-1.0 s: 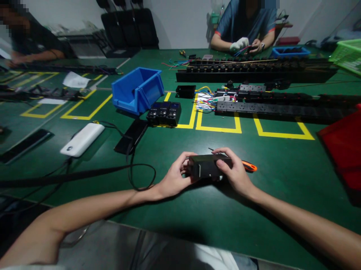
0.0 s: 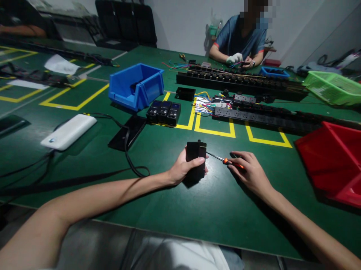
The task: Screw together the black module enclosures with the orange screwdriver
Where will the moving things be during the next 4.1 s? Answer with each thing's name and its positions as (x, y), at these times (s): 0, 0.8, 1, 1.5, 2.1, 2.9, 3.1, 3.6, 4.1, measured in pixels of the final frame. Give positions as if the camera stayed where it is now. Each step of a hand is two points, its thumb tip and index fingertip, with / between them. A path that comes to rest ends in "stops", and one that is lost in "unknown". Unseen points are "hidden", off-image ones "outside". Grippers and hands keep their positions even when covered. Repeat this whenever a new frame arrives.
orange and black screwdriver: (230, 163) (228, 171) (228, 170) (228, 173) (225, 174) (233, 172) (229, 173) (229, 175) (233, 175)
left hand: (206, 158)/(202, 148) (208, 166)/(197, 141) (208, 165)/(198, 142) (208, 170)/(194, 140) (208, 175)/(202, 145) (205, 173)/(198, 143) (204, 171)/(197, 145) (205, 169)/(196, 144) (207, 178)/(200, 146)
right hand: (231, 166)/(230, 161) (229, 175)/(227, 172) (229, 177)/(226, 173) (229, 177)/(227, 178) (234, 190)/(225, 183) (242, 166)/(230, 168) (231, 179)/(223, 174) (234, 190)/(225, 178) (244, 162)/(227, 169)

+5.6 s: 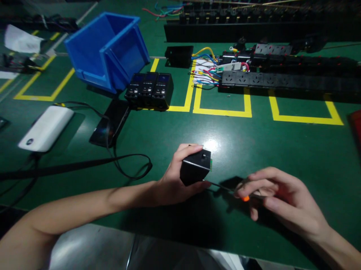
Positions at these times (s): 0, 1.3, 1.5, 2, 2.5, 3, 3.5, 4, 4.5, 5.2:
black module enclosure: (196, 167) (191, 159) (189, 156) stops
orange and black screwdriver: (246, 197) (247, 181) (247, 175) (248, 171) (247, 170) (246, 172) (247, 171) (248, 167) (248, 168) (245, 171)
left hand: (208, 187)/(197, 146) (204, 176)/(189, 139) (203, 173)/(187, 137) (201, 173)/(187, 135) (202, 171)/(187, 134) stops
right hand: (259, 196)/(249, 178) (248, 183)/(247, 179) (269, 165)/(249, 172) (260, 174)/(259, 170) (269, 173)/(259, 163) (269, 170)/(256, 163) (266, 172)/(256, 163) (264, 174)/(258, 161) (262, 177)/(260, 168) (264, 172)/(252, 166)

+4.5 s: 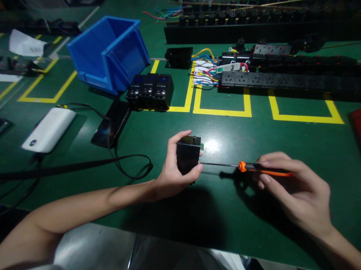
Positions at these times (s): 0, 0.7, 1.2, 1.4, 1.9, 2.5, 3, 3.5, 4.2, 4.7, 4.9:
black module enclosure: (188, 154) (188, 155) (184, 155) (185, 155) (185, 156) (185, 157) (187, 158) (187, 159) (191, 161) (194, 168) (192, 168)
orange and black screwdriver: (248, 167) (245, 170) (241, 169) (240, 169) (239, 173) (235, 177) (237, 175) (235, 184) (237, 180) (231, 190) (230, 190)
left hand: (201, 169)/(188, 133) (202, 168)/(188, 132) (191, 153)/(185, 127) (192, 155)/(186, 129) (198, 159)/(186, 131) (200, 163)/(187, 132) (201, 167)/(189, 133) (195, 165)/(191, 133) (195, 162)/(193, 132) (194, 165)/(202, 152) (192, 164)/(200, 151)
right hand: (262, 176)/(259, 167) (264, 171)/(252, 164) (256, 172)/(252, 167) (253, 172)/(250, 167) (249, 180)/(242, 173) (248, 188)/(238, 180) (253, 169)/(237, 171) (238, 187)/(227, 180) (237, 185)/(226, 175) (227, 193)/(215, 190) (229, 194)/(217, 188)

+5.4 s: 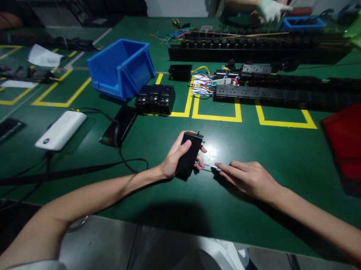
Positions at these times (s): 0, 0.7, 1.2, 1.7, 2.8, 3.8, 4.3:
black module enclosure: (189, 155) (198, 135) (195, 131) (195, 132) (195, 130) (193, 129) (192, 129)
orange and black screwdriver: (221, 169) (228, 147) (223, 145) (231, 141) (231, 142) (230, 140) (227, 144)
left hand: (191, 139)/(196, 136) (202, 117)/(204, 120) (197, 116)/(201, 121) (196, 116)/(200, 118) (196, 115)/(200, 113) (192, 113)/(197, 112) (192, 111)/(201, 118)
right hand: (223, 174)/(216, 166) (226, 149)/(223, 145) (226, 148)/(222, 145) (234, 131)/(225, 141) (229, 135)/(224, 149) (235, 127)/(227, 141) (231, 148)/(221, 141)

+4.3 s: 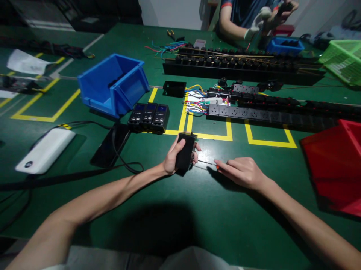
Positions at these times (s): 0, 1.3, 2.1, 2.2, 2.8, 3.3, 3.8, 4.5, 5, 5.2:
right hand: (222, 169)/(213, 163) (220, 166)/(213, 162) (228, 169)/(213, 166) (224, 169)/(213, 164) (221, 164)/(214, 165) (225, 167)/(215, 161) (218, 165)/(214, 172) (220, 168)/(213, 169) (226, 171)/(213, 166) (224, 170)/(213, 165)

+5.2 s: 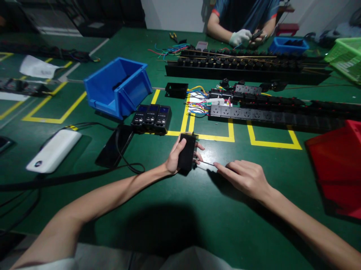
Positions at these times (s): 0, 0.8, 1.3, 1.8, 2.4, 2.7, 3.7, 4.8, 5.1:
orange and black screwdriver: (218, 167) (221, 167) (221, 164) (223, 166) (224, 166) (223, 169) (223, 168) (222, 159) (221, 164)
left hand: (187, 138)/(197, 141) (185, 138)/(198, 143) (183, 141)/(191, 137) (184, 143)/(193, 139) (184, 143)/(192, 138) (185, 147)/(194, 141) (183, 143)/(192, 138) (179, 138)/(187, 133) (178, 136)/(187, 133)
right hand: (226, 171)/(215, 166) (225, 171)/(217, 166) (224, 160)/(216, 160) (222, 169)/(215, 165) (228, 155)/(217, 161) (220, 170)/(213, 169) (222, 165)/(217, 163) (226, 156)/(224, 167) (226, 169)/(223, 165)

